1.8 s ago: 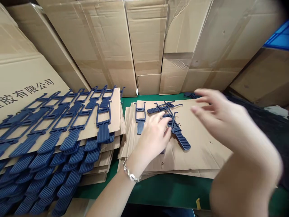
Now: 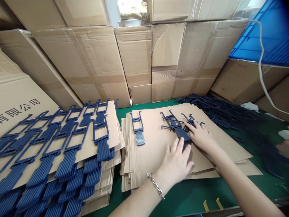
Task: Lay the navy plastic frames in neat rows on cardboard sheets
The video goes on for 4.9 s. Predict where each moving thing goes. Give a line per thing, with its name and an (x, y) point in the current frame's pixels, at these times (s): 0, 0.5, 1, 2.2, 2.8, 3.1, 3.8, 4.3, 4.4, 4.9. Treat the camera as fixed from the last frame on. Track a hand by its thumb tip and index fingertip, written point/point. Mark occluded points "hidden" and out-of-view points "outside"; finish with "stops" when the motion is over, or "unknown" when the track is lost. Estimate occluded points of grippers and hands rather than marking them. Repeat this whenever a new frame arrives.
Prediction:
navy plastic frame with ribbed paddle: (175, 125) (174, 123) (170, 122) (152, 125) stops
navy plastic frame with ribbed paddle: (193, 125) (200, 130) (200, 130) (200, 130) (200, 130) (200, 127) (185, 109) (171, 116) (169, 117) (165, 122)
navy plastic frame with ribbed paddle: hidden hidden hidden (185, 131) (183, 134) (186, 133) (189, 137) (193, 140) stops
left hand: (193, 161)/(189, 144) (195, 167)/(190, 152) (195, 166)/(190, 152) (192, 166)/(189, 151) (192, 164)/(189, 152) (190, 163)/(186, 147) (192, 166)/(192, 154) (193, 167)/(192, 156) (193, 166)/(191, 157) (192, 166)/(190, 158)
right hand: (191, 130)/(185, 123) (174, 131)/(178, 122) (173, 130)/(172, 124) (153, 141)/(153, 136) (171, 123)/(169, 119) (196, 132)/(201, 123) (184, 117)/(185, 110) unknown

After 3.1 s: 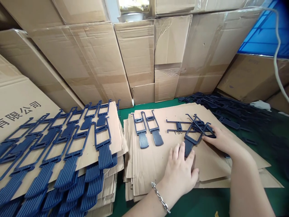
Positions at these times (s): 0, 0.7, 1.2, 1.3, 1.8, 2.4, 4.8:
navy plastic frame with ribbed paddle: (207, 129) (192, 110) (176, 117) (174, 118) (169, 123) (167, 121) (164, 125)
navy plastic frame with ribbed paddle: (184, 127) (184, 127) (184, 127) (184, 127) (184, 127) (184, 127) (207, 136)
navy plastic frame with ribbed paddle: (193, 136) (196, 140) (202, 143) (202, 144) (202, 143) (201, 141) hidden
left hand: (199, 169)/(194, 152) (202, 173)/(201, 159) (203, 174)/(201, 161) (202, 174)/(200, 162) stops
right hand: (203, 134)/(208, 124) (190, 119)/(192, 110) unknown

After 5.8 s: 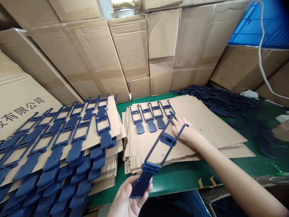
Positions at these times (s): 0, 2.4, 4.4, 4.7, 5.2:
navy plastic frame with ribbed paddle: (157, 156) (182, 111) stops
navy plastic frame with ribbed paddle: hidden hidden (195, 168) (179, 170) (189, 178)
navy plastic frame with ribbed paddle: hidden hidden (183, 167) (170, 171) (182, 180)
navy plastic frame with ribbed paddle: hidden hidden (180, 163) (161, 165) (169, 171)
right hand: (174, 124)/(172, 117) (243, 126)/(260, 126) (197, 188)/(189, 182) (172, 186)/(169, 183) (182, 178)/(173, 169)

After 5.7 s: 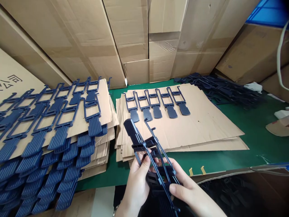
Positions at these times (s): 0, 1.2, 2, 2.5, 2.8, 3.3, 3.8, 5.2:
navy plastic frame with ribbed paddle: (166, 169) (198, 103) (194, 100) stops
navy plastic frame with ribbed paddle: (157, 169) (145, 171) (153, 167) (160, 166) (162, 154) (138, 138) (131, 137) (132, 140)
navy plastic frame with ribbed paddle: (145, 158) (132, 161) (140, 152) (140, 151) (111, 166) (101, 173) (100, 173) (157, 136)
left hand: (150, 155)/(149, 152) (142, 161)/(137, 156) (147, 151)/(145, 144) (145, 150)/(146, 141) (118, 166)/(122, 163) (104, 177)/(107, 176) (92, 170)/(109, 167) (143, 190)/(163, 188)
right hand: (168, 184)/(159, 160) (199, 109)/(200, 106) (182, 135)/(174, 126) (169, 162)/(151, 160) (171, 157)/(155, 149) (139, 149)/(143, 138) (129, 147)/(140, 130) (161, 149)/(160, 135)

